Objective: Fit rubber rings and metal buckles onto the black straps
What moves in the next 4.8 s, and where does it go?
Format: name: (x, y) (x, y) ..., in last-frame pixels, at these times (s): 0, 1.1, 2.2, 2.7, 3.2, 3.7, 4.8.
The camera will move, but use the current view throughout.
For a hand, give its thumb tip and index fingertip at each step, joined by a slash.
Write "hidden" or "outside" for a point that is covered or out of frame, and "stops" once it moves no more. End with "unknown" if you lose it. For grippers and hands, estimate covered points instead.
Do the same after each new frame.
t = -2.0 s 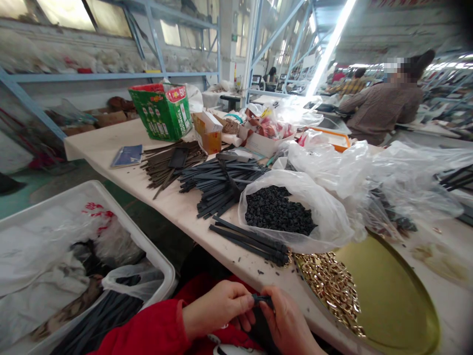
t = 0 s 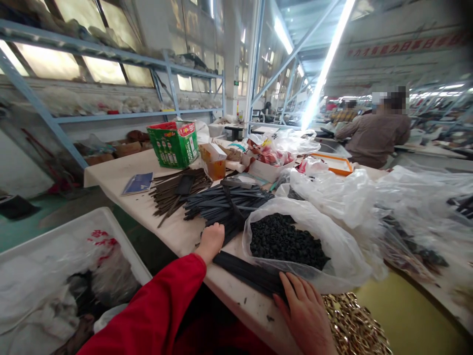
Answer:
black strap: hidden (224, 285) (248, 308) (255, 318) (258, 323) (256, 305) (259, 326)
left hand: (228, 233)/(224, 232) (231, 274)/(237, 275) (251, 323)/(260, 318) outside/(264, 345) outside/(265, 353) (252, 340)/(256, 343) outside
right hand: (277, 295)/(280, 276) (289, 247)/(287, 239) (270, 242)/(277, 254) (274, 239)/(279, 249) (276, 239)/(281, 249) (276, 240)/(272, 239) (279, 252)/(270, 252)

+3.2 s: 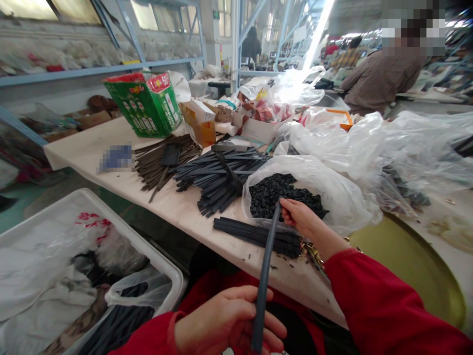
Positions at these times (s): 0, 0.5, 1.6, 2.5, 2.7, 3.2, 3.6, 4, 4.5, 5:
black strap: (265, 276) (262, 261) (266, 278) (271, 285) (257, 272) (256, 279) (259, 280) (260, 278) stops
left hand: (266, 316)/(274, 300) (262, 292)/(264, 292) (262, 322)/(264, 326) (270, 319)/(270, 336) (256, 307)/(260, 321) (248, 299)/(266, 320) (253, 301)/(270, 321) (254, 303)/(272, 328) (252, 298)/(253, 314) (254, 304)/(250, 313)
right hand: (277, 199)/(282, 208) (278, 200)/(274, 199) (281, 211)/(272, 212) (266, 210)/(267, 215) (272, 207)/(265, 210) (278, 215)/(268, 217) (280, 215)/(269, 217) (280, 214)/(269, 216) (283, 210)/(273, 213) (284, 213)/(275, 212)

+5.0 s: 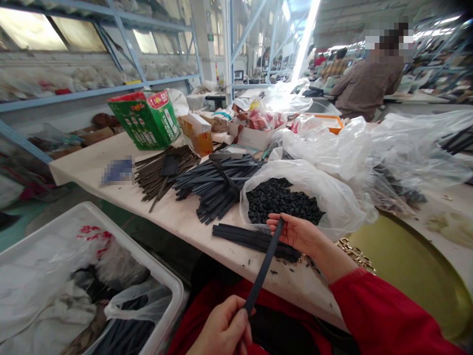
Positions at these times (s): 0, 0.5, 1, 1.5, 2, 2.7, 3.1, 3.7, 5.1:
black strap: (259, 281) (261, 279) (255, 283) (255, 286) (256, 290) (253, 297) (253, 294) (253, 294) (250, 290)
left hand: (252, 309)/(250, 320) (254, 308)/(255, 316) (248, 314)/(255, 312) (248, 315)/(256, 315) (246, 321)/(259, 321) (241, 325)/(262, 328) (239, 320)/(260, 323) (238, 321)/(259, 324) (237, 306)/(255, 318)
right hand: (280, 216)/(271, 216) (282, 215)/(271, 215) (276, 218)/(274, 221) (277, 219)/(279, 221) (277, 220)/(279, 222) (277, 222)/(281, 226) (273, 225)/(277, 227) (274, 225)/(277, 228) (269, 229)/(273, 233)

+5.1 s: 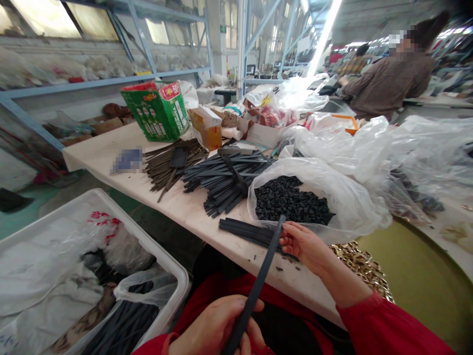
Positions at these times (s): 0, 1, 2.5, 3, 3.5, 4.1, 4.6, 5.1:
black strap: (259, 283) (257, 274) (265, 249) (275, 287) (307, 335) (288, 304) (290, 294) (295, 286)
left hand: (246, 297)/(262, 310) (251, 291)/(255, 288) (264, 252)/(267, 260) (270, 291)/(273, 303) (300, 341)/outside (287, 309)/(290, 321) (287, 298)/(286, 315) (285, 299)/(290, 275)
right hand: (279, 225)/(283, 229) (285, 225)/(271, 230) (280, 243)/(282, 245) (299, 284)/(288, 265) (325, 348)/(304, 317) (296, 319)/(288, 307) (295, 293)/(290, 286) (291, 293)/(284, 283)

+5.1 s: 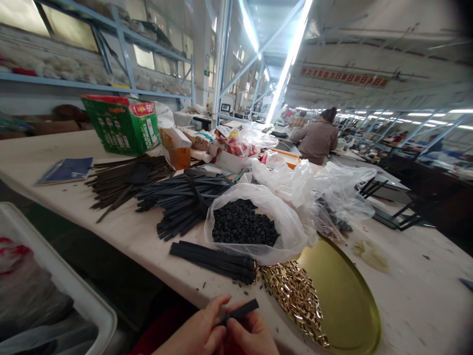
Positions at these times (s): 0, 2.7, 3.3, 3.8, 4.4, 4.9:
black strap: (236, 314) hidden hidden (217, 313) (219, 314) (219, 317)

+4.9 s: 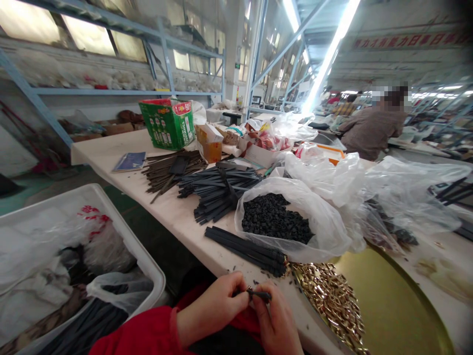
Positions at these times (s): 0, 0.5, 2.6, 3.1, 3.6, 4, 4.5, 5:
black strap: (251, 293) (257, 283) hidden hidden (249, 286) (249, 299) (244, 307) (250, 324)
gold metal buckle: (249, 292) (255, 281) hidden hidden (265, 278) (269, 294) (248, 307) hidden
left hand: (247, 297)/(247, 300) (251, 287)/(246, 289) unknown

